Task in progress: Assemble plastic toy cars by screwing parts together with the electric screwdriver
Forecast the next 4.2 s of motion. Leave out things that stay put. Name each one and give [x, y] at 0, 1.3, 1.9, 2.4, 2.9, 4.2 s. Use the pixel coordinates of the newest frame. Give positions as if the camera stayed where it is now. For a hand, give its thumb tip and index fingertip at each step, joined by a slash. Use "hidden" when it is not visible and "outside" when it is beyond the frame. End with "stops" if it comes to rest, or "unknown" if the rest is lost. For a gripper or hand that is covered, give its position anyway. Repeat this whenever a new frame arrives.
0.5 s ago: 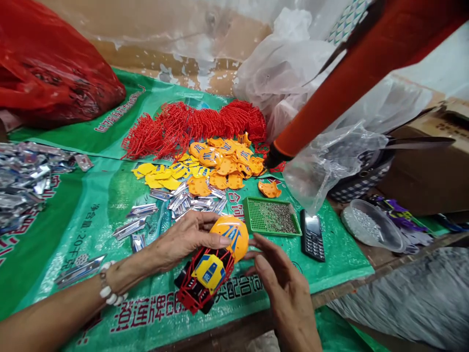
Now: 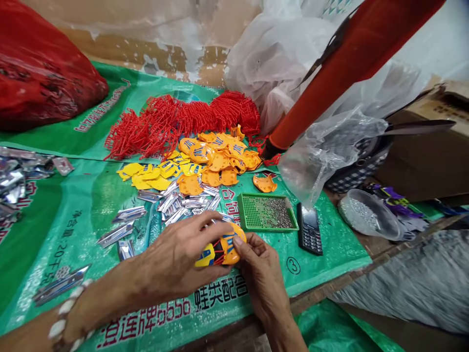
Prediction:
orange and red toy car: [218, 248] [222, 242] [225, 241] stops
red electric screwdriver: [348, 64] [357, 80] [379, 132] [372, 134] [369, 131] [364, 133]
left hand: [220, 264]/[231, 234] [225, 253]/[230, 243] [225, 252]/[234, 246] [226, 251]/[234, 244] [229, 253]/[235, 245] [228, 252]/[240, 244]
right hand: [235, 238]/[232, 244] [304, 107]/[298, 119] [302, 149]/[309, 146] [299, 151]/[308, 146] stops

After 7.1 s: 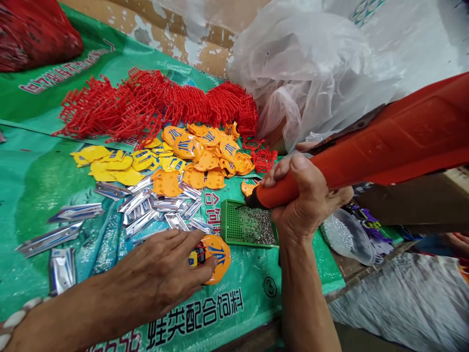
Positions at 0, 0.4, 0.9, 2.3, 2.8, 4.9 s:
red electric screwdriver: [363, 149] [366, 145] [385, 234] [401, 187] [369, 169] hidden

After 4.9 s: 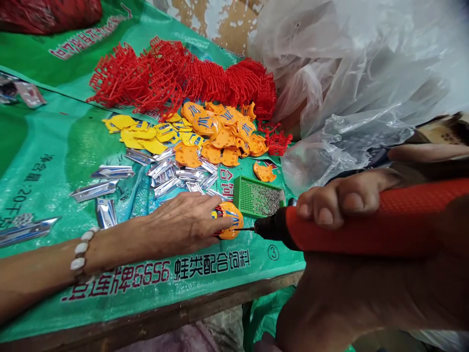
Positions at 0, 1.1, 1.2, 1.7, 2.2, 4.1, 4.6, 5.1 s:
orange and red toy car: [219, 219] [217, 220] [217, 222] [223, 222] [223, 223] [218, 221] [212, 220] [219, 209]
red electric screwdriver: [388, 217] [439, 226] [454, 224] hidden [465, 220] hidden [449, 143] hidden
left hand: [213, 236]/[228, 224] [225, 236]/[234, 224] [230, 230]/[231, 222] [233, 228]/[224, 233] [232, 228]/[225, 232] [210, 233]/[218, 225] [204, 235]/[227, 197] [222, 196]/[227, 178]

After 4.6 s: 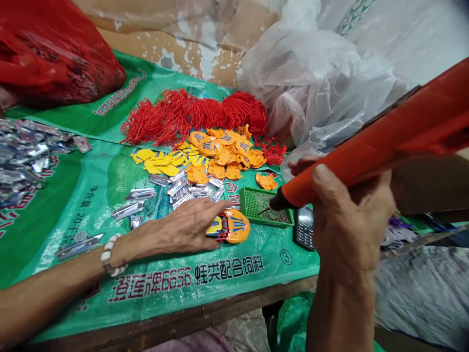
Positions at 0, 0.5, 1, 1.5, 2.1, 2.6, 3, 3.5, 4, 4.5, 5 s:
orange and red toy car: [224, 227] [228, 216] [228, 224] [235, 252] [213, 262] [211, 262] [206, 261] [204, 261] [201, 257] [207, 245] [208, 246]
red electric screwdriver: [377, 147] [342, 85] stops
silver side panel: hidden hidden hidden hidden [214, 201] [214, 211] [208, 254] [204, 255] [207, 252] [230, 250] [210, 248]
left hand: [218, 241]/[234, 206] [229, 203]/[232, 189] [224, 194]/[228, 183] [222, 256]/[246, 212] [198, 276]/[205, 251] [196, 276]/[205, 250] [193, 269]/[205, 249] [194, 270]/[207, 248] [196, 269]/[209, 246] [204, 261]/[203, 246] [203, 263]/[205, 245]
right hand: [315, 166]/[344, 144] [243, 218]/[231, 211] [247, 211]/[246, 204] [223, 226]/[219, 221] [208, 212]/[208, 206] [216, 204]/[219, 215] [210, 250]/[221, 264] [209, 255]/[206, 258] [213, 252]/[209, 248] [234, 252]/[240, 234] [209, 253]/[222, 243]

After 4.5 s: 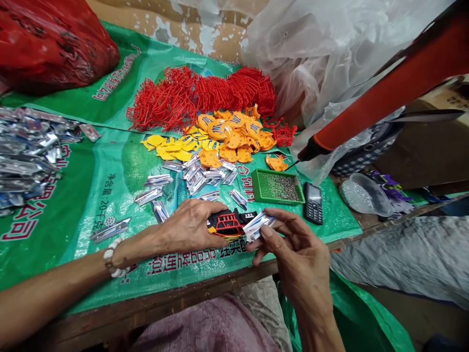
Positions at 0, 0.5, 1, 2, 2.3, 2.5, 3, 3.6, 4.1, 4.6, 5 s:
orange and red toy car: [229, 224] [230, 225] [232, 227] [232, 235] [232, 236] [232, 232] [232, 233] [259, 224] stops
red electric screwdriver: [392, 90] [392, 90] [392, 90] [392, 90] [392, 90] [392, 90] [392, 90] [458, 39] [399, 77] [384, 86] [379, 90]
silver side panel: [257, 226] [236, 225] [235, 227] [226, 230] [225, 230] [224, 228] [226, 231] [253, 219] stops
left hand: [228, 238]/[225, 225] [228, 239]/[226, 224] [226, 240]/[226, 226] [224, 243]/[228, 229] [228, 247]/[228, 230] [232, 245]/[231, 225] [235, 238]/[230, 228] [257, 228]/[250, 229] [257, 227]/[247, 228] [256, 229]/[249, 228] [259, 226]/[251, 229]
right hand: [263, 227]/[264, 211] [237, 230]/[245, 221] [237, 234]/[242, 227] [236, 239]/[235, 237] [237, 237]/[233, 233] [236, 241]/[230, 234] [321, 171]/[336, 156] [355, 83]/[358, 86] [316, 106]/[319, 102] [310, 109]/[316, 102] [308, 111]/[317, 100]

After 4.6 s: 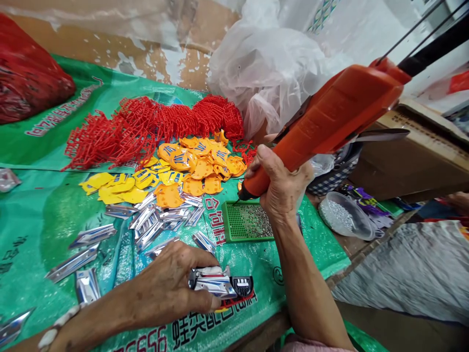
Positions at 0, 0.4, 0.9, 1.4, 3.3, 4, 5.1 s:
red electric screwdriver: [322, 127] [321, 129] [315, 125] [339, 167] [357, 219] [335, 124] [333, 159]
left hand: [218, 298]/[213, 291] [220, 295]/[213, 296] [217, 302]/[208, 299] [218, 300]/[217, 287] [220, 303]/[216, 294] [223, 304]/[207, 299] [223, 300]/[218, 291]
right hand: [258, 146]/[266, 136] [257, 147]/[268, 133] [250, 150]/[264, 135] [350, 130]/[312, 133] unknown

